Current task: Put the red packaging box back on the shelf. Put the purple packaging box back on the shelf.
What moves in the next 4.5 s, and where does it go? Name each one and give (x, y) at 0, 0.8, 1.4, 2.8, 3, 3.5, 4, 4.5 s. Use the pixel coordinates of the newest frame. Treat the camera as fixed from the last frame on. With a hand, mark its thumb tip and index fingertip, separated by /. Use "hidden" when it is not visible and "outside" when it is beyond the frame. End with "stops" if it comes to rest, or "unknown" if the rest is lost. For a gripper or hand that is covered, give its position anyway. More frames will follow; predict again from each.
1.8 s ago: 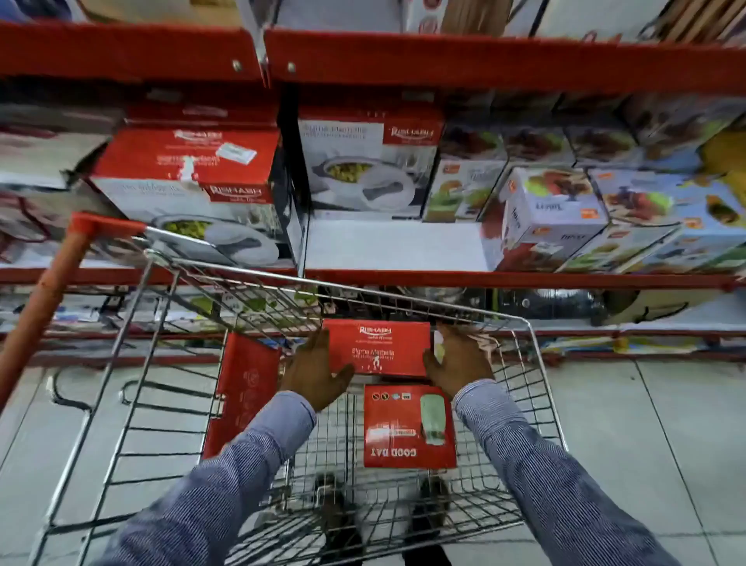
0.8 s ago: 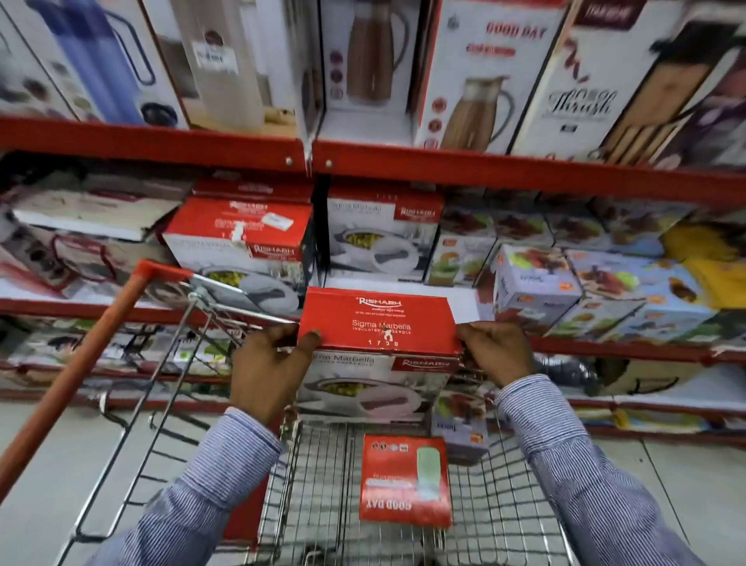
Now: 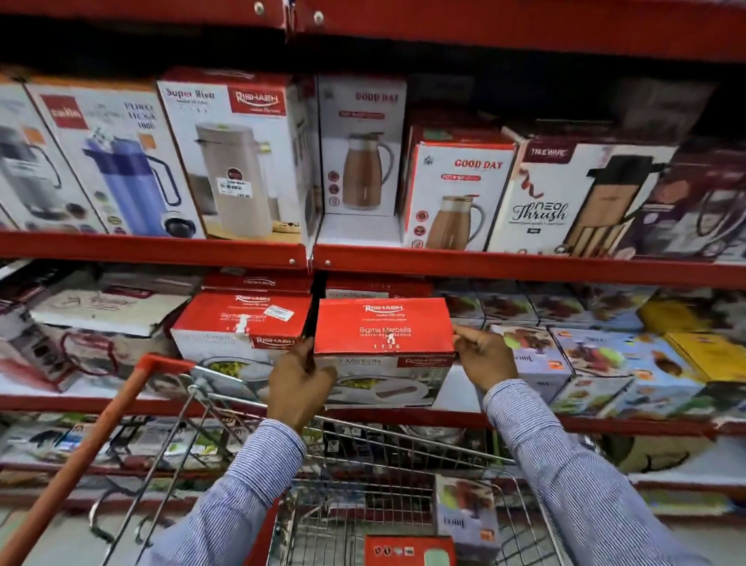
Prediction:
small purple juicer box: (466, 517) (466, 517) (466, 517) (493, 424) (489, 389) (475, 363) (466, 357) (467, 351)
left hand: (329, 371)/(329, 343) (346, 354)/(320, 325) (413, 460)/(403, 432) (486, 412)/(480, 415) (478, 397)/(473, 374) (469, 395)/(452, 351) (490, 390)/(465, 365) (452, 445)/(448, 395)
right hand: (456, 339)/(449, 327) (439, 331)/(434, 321) (490, 448)/(483, 434) (530, 416)/(527, 405) (531, 392)/(526, 372) (513, 374)/(505, 353) (491, 367)/(493, 360) (500, 426)/(498, 388)

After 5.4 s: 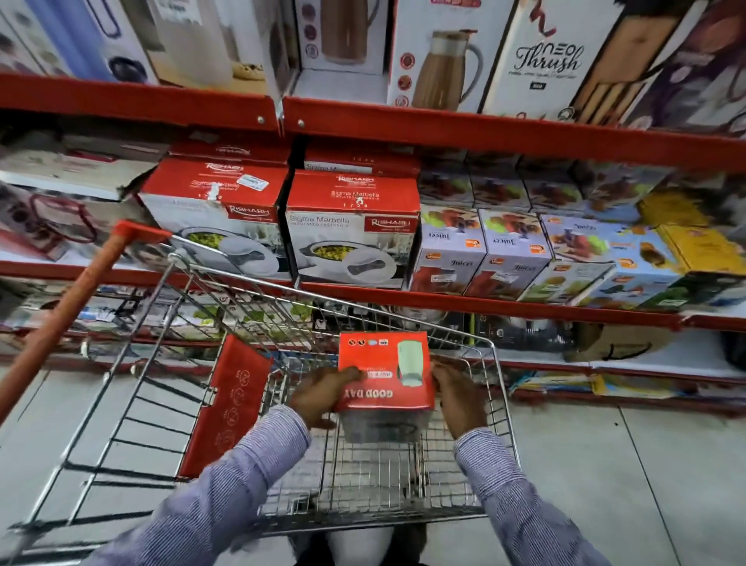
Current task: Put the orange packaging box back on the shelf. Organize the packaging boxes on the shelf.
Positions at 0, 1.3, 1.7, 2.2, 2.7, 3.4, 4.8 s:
orange and white Good Day flask box: (385, 383) outside outside outside outside stops
left hand: (364, 370)/(355, 378) outside outside outside outside outside (308, 232)/(302, 217)
right hand: (436, 373)/(421, 372) outside outside outside outside outside (416, 227)/(407, 214)

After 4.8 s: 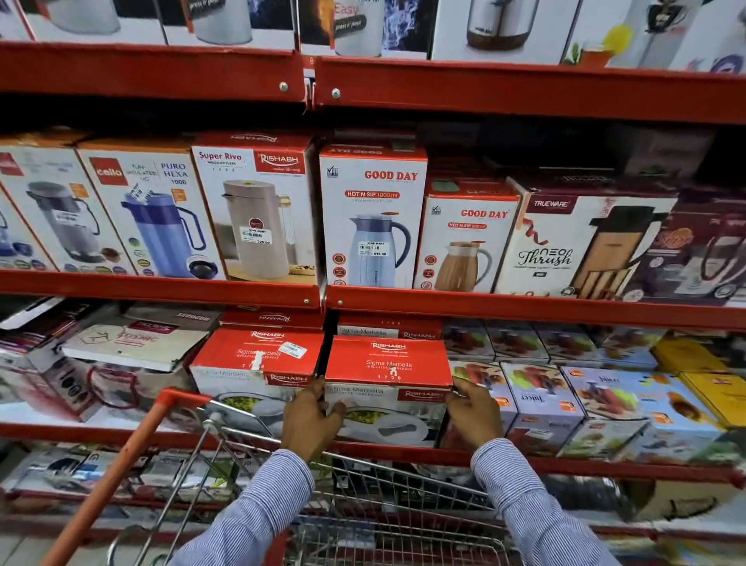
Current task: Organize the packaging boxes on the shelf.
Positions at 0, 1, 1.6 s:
left hand: (345, 402)/(338, 384) (469, 434)/(466, 430) (465, 430)/(467, 411)
right hand: (449, 395)/(438, 379) (490, 420)/(478, 358) (491, 419)/(481, 360)

